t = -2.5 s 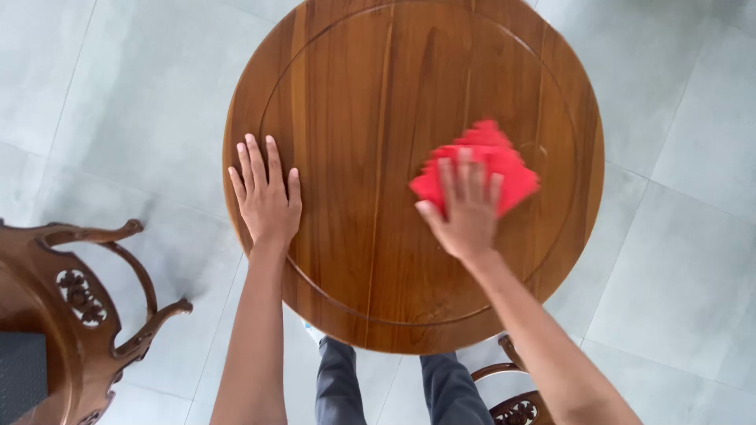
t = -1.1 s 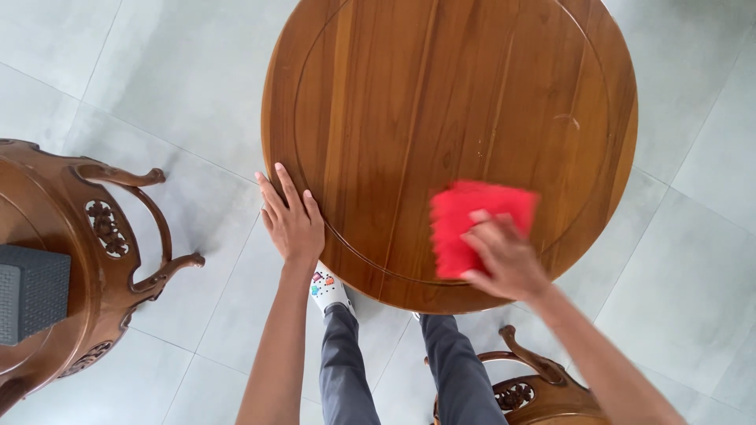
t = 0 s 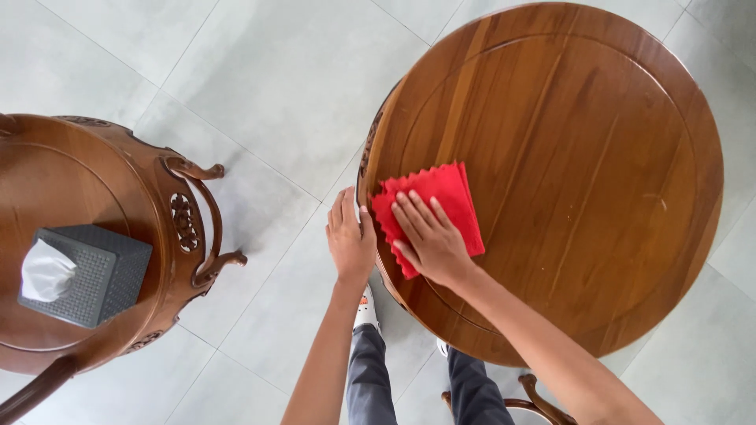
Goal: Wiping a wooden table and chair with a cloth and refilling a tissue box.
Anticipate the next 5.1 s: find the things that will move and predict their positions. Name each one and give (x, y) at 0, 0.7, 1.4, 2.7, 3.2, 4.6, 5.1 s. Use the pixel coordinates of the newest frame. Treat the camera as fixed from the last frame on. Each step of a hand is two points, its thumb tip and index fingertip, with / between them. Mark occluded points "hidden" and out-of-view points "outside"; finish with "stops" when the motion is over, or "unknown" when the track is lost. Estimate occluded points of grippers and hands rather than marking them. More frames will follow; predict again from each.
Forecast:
red cloth: (430, 216) (566, 57) (558, 32) (494, 265) (648, 248) (451, 286) (505, 91)
left hand: (363, 208)/(351, 187) (419, 140)/(394, 103) (427, 136)/(403, 99) (442, 198)/(414, 169) (442, 201)/(407, 173) (414, 203)/(404, 192) (432, 201)/(402, 166)
right hand: (394, 241)/(396, 203) (522, 50)/(564, 22) (513, 30)/outside (474, 306)/(463, 272) (611, 281)/(612, 244) (417, 319)/(413, 283) (456, 101)/(476, 58)

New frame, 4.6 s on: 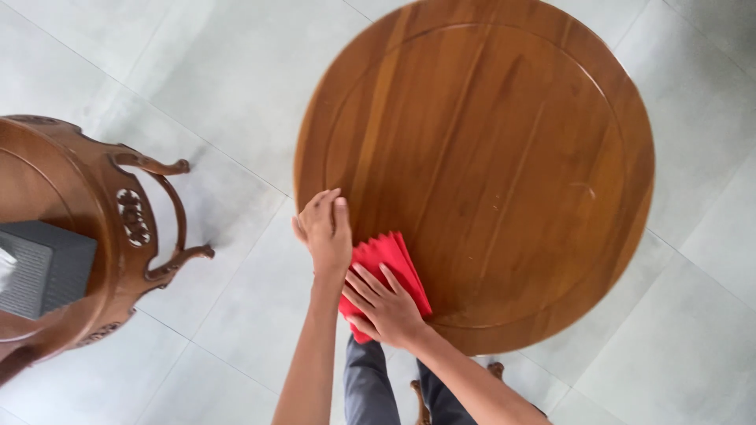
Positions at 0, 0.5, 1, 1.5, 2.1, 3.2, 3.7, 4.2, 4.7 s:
red cloth: (385, 283) (427, 89) (547, 247) (497, 389) (316, 356) (145, 219) (96, 247) outside (391, 381)
dark gray tissue box: (45, 268) (45, 268) (45, 268) (45, 268) (45, 268) (126, 255) (31, 279) (49, 247) (142, 253)
dark gray slotted tissue box lid: (20, 275) (20, 275) (20, 275) (20, 275) (20, 275) (126, 251) (36, 268) (47, 214) (118, 193)
white tissue sheet: (6, 266) (6, 266) (6, 266) (6, 266) (6, 266) (110, 248) (11, 253) (1, 151) (50, 105)
left hand: (342, 203)/(336, 192) (362, 200)/(331, 167) (368, 216)/(334, 178) (471, 422)/(437, 352) (146, 393)/(173, 375) (126, 281)/(133, 279) (23, 356)/outside outside outside/(32, 330)
right hand: (352, 317)/(347, 282) (379, 101)/(397, 57) (519, 253)/(532, 221) (603, 370)/(522, 334) (342, 286)/(338, 258) (144, 225)/(158, 228) (89, 239)/(85, 226) outside (412, 377)/(387, 301)

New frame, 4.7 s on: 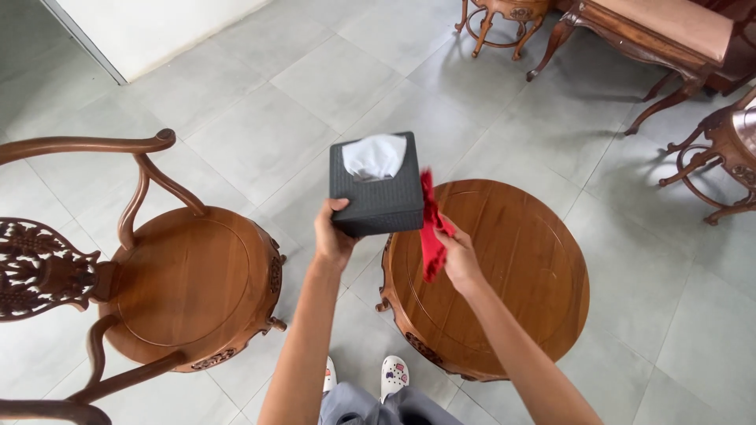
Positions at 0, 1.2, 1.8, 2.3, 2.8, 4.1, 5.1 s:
red cloth: (432, 230) (422, 170) (502, 193) (461, 220) (426, 173) (395, 260) (176, 299)
dark gray tissue box: (376, 189) (413, 250) (434, 203) (402, 225) (415, 252) (287, 243) (161, 242)
dark gray slotted tissue box lid: (376, 176) (415, 225) (436, 189) (402, 219) (416, 252) (280, 237) (149, 236)
white tissue sheet: (374, 157) (425, 208) (453, 193) (403, 228) (399, 259) (285, 248) (170, 244)
left hand: (342, 200)/(356, 192) (363, 212)/(384, 219) (366, 207)/(379, 193) (373, 228)/(345, 202) (374, 218)/(393, 230) (249, 245)/(258, 236) (131, 251)/(141, 241)
right hand: (440, 220)/(436, 199) (468, 191)/(434, 199) (469, 203)/(463, 194) (482, 210)/(459, 199) (465, 171)/(450, 180) (386, 250)/(386, 243) (161, 247)/(196, 191)

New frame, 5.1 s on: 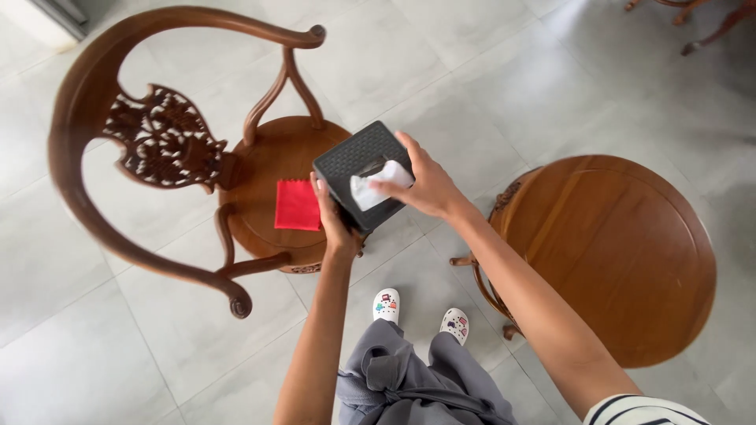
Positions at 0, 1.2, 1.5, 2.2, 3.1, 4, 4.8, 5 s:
dark gray tissue box: (364, 181) (551, 244) (599, 255) (611, 270) (594, 269) (582, 257) (610, 259) (611, 259)
dark gray slotted tissue box lid: (366, 174) (646, 219) (753, 237) outside outside (751, 369) outside outside
white tissue sheet: (378, 185) (583, 226) (640, 238) (677, 243) (638, 238) (660, 261) (704, 291) (711, 302)
left hand: (328, 183)/(318, 170) (521, 248)/(538, 231) (559, 264)/(579, 236) (567, 262)/(595, 246) (546, 264)/(578, 252) (542, 247)/(561, 238) (561, 253)/(591, 239) (561, 253)/(593, 239)
right hand: (373, 187)/(399, 130) (655, 256)/(663, 175) outside (742, 325)/outside outside (681, 320)/(690, 288) (739, 296)/(732, 280) (732, 302)/(717, 285)

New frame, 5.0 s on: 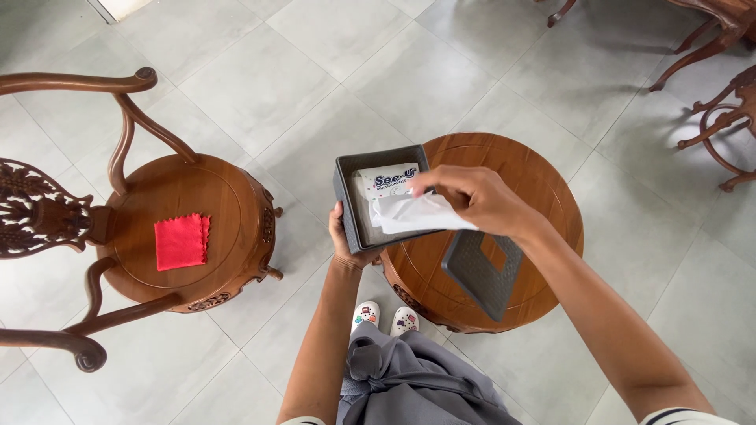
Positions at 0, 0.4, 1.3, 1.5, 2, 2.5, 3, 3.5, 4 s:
dark gray tissue box: (389, 199) (377, 196) (387, 203) (396, 208) (395, 208) (411, 208) (431, 213) (479, 209) (462, 172)
dark gray slotted tissue box lid: (484, 266) (486, 285) (486, 244) (476, 232) (514, 186) (525, 208) (502, 236) (511, 228) (514, 228)
white tissue sheet: (419, 213) (412, 246) (415, 170) (406, 171) (406, 190) (416, 207) (437, 211) (463, 227) (442, 212)
left hand: (336, 202)/(378, 187) (328, 201)/(372, 183) (335, 204)/(377, 190) (344, 203)/(385, 195) (344, 205)/(382, 197) (357, 201)/(393, 202) (381, 202)/(388, 189) (432, 226)/(422, 207) (420, 216)/(409, 206)
right hand: (438, 209)/(414, 196) (435, 240)/(407, 230) (435, 162)/(434, 168) (421, 153)/(418, 151) (541, 116)/(495, 153) (543, 197)/(487, 208) (543, 227)/(471, 219) (534, 221)/(505, 220) (521, 218)/(533, 220)

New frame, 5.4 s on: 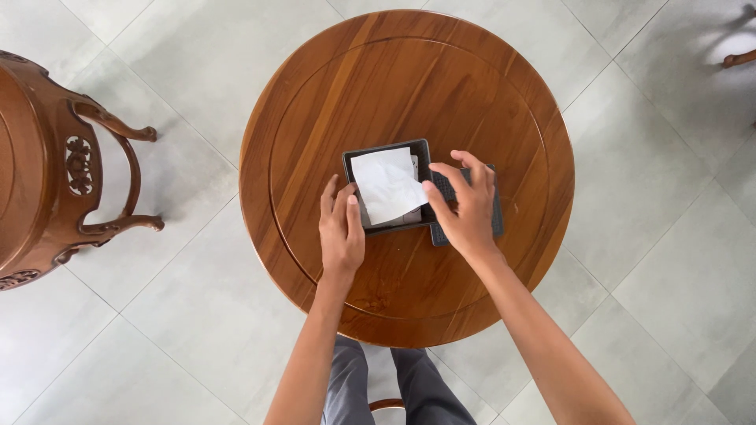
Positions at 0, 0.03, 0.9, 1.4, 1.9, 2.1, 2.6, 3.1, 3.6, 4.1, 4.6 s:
dark gray tissue box: (389, 189) (389, 189) (389, 189) (389, 189) (389, 189) (389, 189) (389, 189) (389, 189) (419, 201) (413, 203) (409, 199)
dark gray slotted tissue box lid: (465, 205) (465, 205) (476, 200) (451, 191) (420, 192) (418, 194) (402, 195) (408, 193) (410, 194) (406, 194) (405, 190)
white tissue sheet: (387, 184) (387, 184) (401, 189) (405, 203) (424, 194) (423, 196) (412, 193) (416, 189) (428, 191) stops
left hand: (354, 201)/(354, 190) (358, 201)/(356, 188) (377, 176)/(370, 168) (400, 197)/(401, 189) (372, 196)/(393, 189) (383, 194)/(403, 187) (376, 188)/(384, 188) (386, 191)/(378, 178) (386, 192)/(360, 164) (376, 190)/(357, 169) (371, 187)/(356, 166)
right hand: (425, 188)/(432, 171) (422, 190)/(430, 173) (440, 230)/(491, 182) (433, 244)/(490, 162) (397, 245)/(440, 181) (409, 227)/(432, 188) (434, 201)/(434, 194) (433, 183)/(434, 177) (451, 198)/(450, 187) (448, 194)/(449, 181) (446, 191)/(448, 178)

